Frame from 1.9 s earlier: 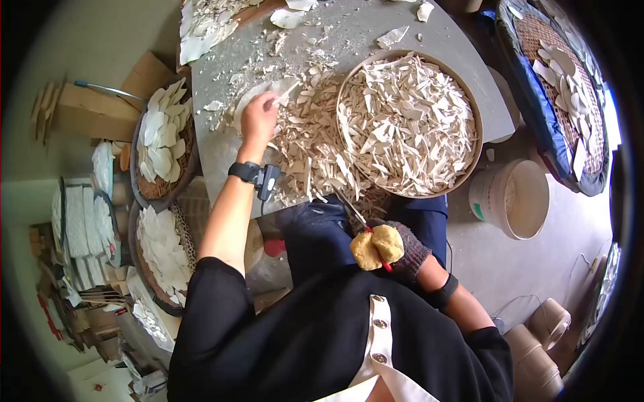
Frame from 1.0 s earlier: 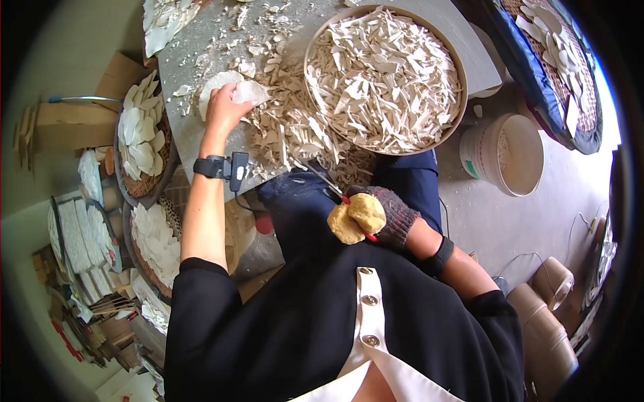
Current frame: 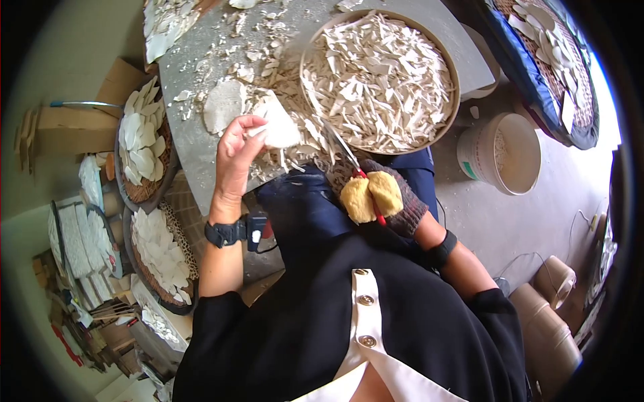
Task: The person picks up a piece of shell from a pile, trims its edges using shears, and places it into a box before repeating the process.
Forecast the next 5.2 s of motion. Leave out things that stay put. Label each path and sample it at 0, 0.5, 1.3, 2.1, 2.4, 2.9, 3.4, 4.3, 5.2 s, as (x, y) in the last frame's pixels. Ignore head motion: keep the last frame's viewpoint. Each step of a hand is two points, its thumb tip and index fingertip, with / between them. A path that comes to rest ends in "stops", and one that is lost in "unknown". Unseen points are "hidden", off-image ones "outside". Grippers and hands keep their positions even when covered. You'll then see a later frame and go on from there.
shears with yellow padded handles: (363, 178) (348, 167) (342, 170) (344, 167) (343, 167) (344, 170) (346, 166) (322, 205) (332, 207)
angular white slice: (277, 125) (311, 148) (300, 134) (311, 149) (300, 133) (308, 138) (305, 147) hidden hidden
large round white slice: (223, 106) (223, 106) (223, 106) (223, 106) (223, 106) (223, 106) (223, 106) (223, 106) (216, 126)
left hand: (262, 135)/(264, 122) (309, 145)/(298, 122) (295, 131)/(294, 113) (305, 143)/(302, 126) (299, 133)/(284, 116) (306, 135)/(304, 118) (301, 141)/(301, 130) (183, 156)/(171, 150) (205, 136)/(201, 128)
right hand: (362, 183)/(356, 186) (341, 179)/(331, 176) (337, 180)/(328, 185) (338, 186)/(331, 179) (336, 188)/(331, 185) (337, 195)/(334, 186) (342, 179)/(331, 186) (329, 230)/(323, 212) (339, 232)/(332, 214)

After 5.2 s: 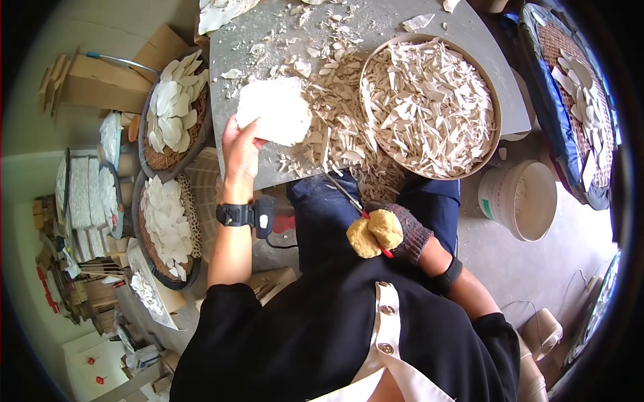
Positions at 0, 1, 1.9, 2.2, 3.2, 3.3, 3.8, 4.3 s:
shears with yellow padded handles: (366, 216) (332, 252) (350, 241) (379, 219) (386, 191) (386, 189) (382, 188) (380, 190)
large round white slice: (274, 111) (238, 315) hidden hidden hidden hidden hidden hidden
medium white slice: hidden (242, 146) (288, 95) (292, 113) (361, 173) (358, 167) (354, 158) (355, 158)
left hand: (257, 118)/(254, 109) (242, 317)/(241, 317) (282, 98)/(281, 86) (274, 106)/(275, 99) (345, 164)/(343, 144) (341, 159)/(333, 140) (342, 152)/(331, 131) (343, 153)/(343, 133)
right hand: (368, 241)/(364, 222) (339, 257)/(339, 259) (355, 257)/(347, 239) (376, 225)/(372, 212) (383, 199)/(371, 196) (376, 204)/(367, 200) (374, 204)/(366, 200) (376, 200)/(363, 204)

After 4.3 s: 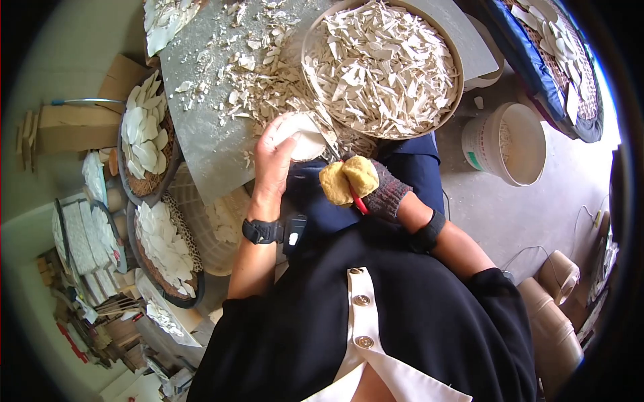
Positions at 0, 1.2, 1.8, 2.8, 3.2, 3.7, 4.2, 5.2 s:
shears with yellow padded handles: (341, 164) (337, 161) (342, 162) (342, 163) (339, 159) (340, 164) (337, 166) (337, 184)
medium white slice: (301, 137) (293, 132) (294, 135) (297, 135) (301, 140) (293, 140) (275, 156) hidden
left hand: (296, 135)/(292, 116) (292, 133)/(276, 116) (294, 135)/(291, 117) (294, 135)/(289, 116) (297, 139)/(291, 118) (289, 138)/(288, 124) (285, 148)/(277, 131) (205, 100)/(206, 94)
right hand: (339, 175)/(327, 181) (331, 181)/(328, 177) (340, 173)/(328, 172) (334, 182)/(331, 179) (332, 180)/(328, 175) (336, 176)/(329, 176) (340, 178)/(327, 177) (344, 214)/(334, 188)

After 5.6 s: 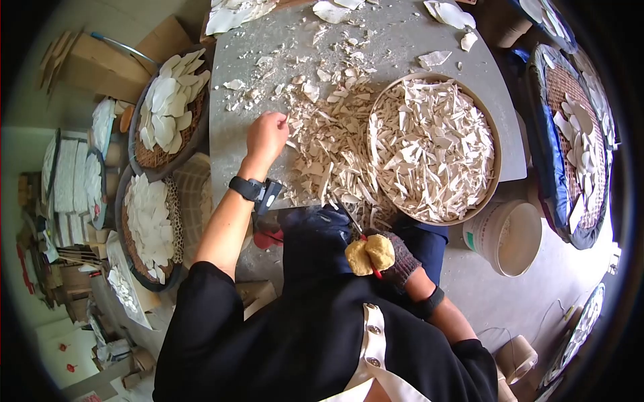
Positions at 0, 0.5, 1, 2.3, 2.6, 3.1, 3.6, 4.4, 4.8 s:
shears with yellow padded handles: (364, 239) (365, 223) (366, 223) (353, 230) (349, 232) (354, 233) (359, 241) (362, 237) (363, 249)
small white chip: (285, 120) (331, 161) (347, 180) (296, 183) hidden hidden hidden hidden hidden
small pointed white chip: (234, 84) (234, 84) (234, 84) (234, 84) (234, 84) (239, 80) (312, 89) hidden hidden
large oval white slice: (331, 12) (331, 12) (331, 12) (331, 12) (331, 12) (331, 12) (331, 12) (329, 6) (295, 76)
left hand: (285, 125)/(283, 121) (322, 163)/(322, 154) (344, 181)/(343, 171) (289, 182)/(290, 178) (199, 147)/(199, 139) (240, 86)/(240, 78) (306, 88)/(310, 84) (315, 11)/(312, 12) (260, 76)/(263, 72)
right hand: (361, 265)/(361, 242) (369, 233)/(354, 229) (356, 247)/(354, 232) (350, 243)/(349, 239) (347, 247)/(343, 240) (351, 256)/(349, 239) (357, 259)/(355, 253) (364, 255)/(359, 243) (364, 265)/(359, 257)

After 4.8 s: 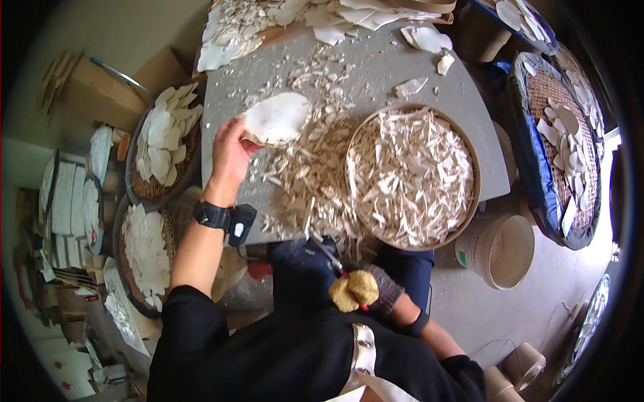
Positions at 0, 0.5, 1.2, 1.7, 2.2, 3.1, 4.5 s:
shears with yellow padded handles: (346, 276) (365, 257) (361, 264) (368, 261) (368, 255) (364, 268) (357, 255)
large oval white slice: (276, 119) (316, 219) (317, 228) (329, 235) (338, 214) (343, 208) (349, 218)
left hand: (243, 121)/(247, 115) (295, 228)/(288, 206) (310, 236)/(277, 206) (324, 242)/(297, 199) (336, 232)/(310, 202) (328, 217)/(316, 189) (331, 223)/(328, 195)
right hand: (348, 292)/(343, 284) (365, 262)/(353, 262) (356, 273)/(345, 268) (359, 271)/(348, 267) (355, 271)/(351, 264) (363, 279)/(349, 277) (347, 270)/(338, 267)

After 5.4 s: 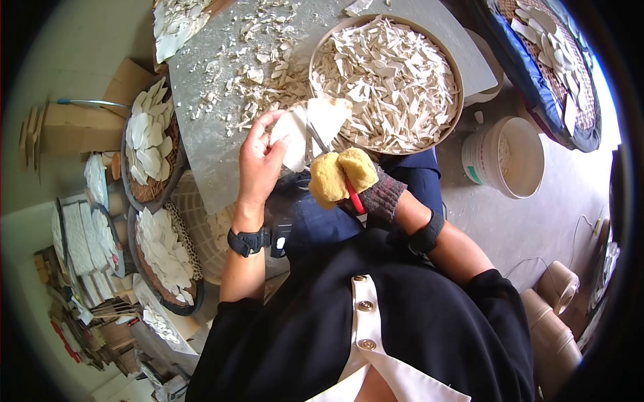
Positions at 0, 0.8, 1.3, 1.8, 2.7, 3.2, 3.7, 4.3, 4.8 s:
shears with yellow padded handles: (333, 159) (320, 165) (326, 179) (328, 178) (317, 251) (331, 229) (350, 178) (337, 172) (332, 166)
large oval white slice: (299, 134) (267, 134) (268, 145) (277, 152) hidden hidden hidden hidden hidden
brown-edged white slice piece: hidden (301, 120) (301, 120) (301, 120) (300, 125) (263, 112) (311, 136) (305, 127) (307, 129)
left hand: (287, 138)/(280, 115) (258, 134)/(250, 119) (262, 142)/(256, 129) (277, 151)/(261, 131) (285, 128)/(275, 116) (256, 122)/(259, 116) (298, 147)/(292, 128) (288, 140)/(287, 125) (291, 139)/(293, 129)
right hand: (327, 173)/(316, 177) (323, 178)/(307, 181) (322, 198)/(316, 196) (323, 200)/(317, 195) (328, 262)/(324, 244) (336, 247)/(330, 224) (355, 180)/(340, 184) (334, 176)/(320, 187) (328, 175)/(321, 179)

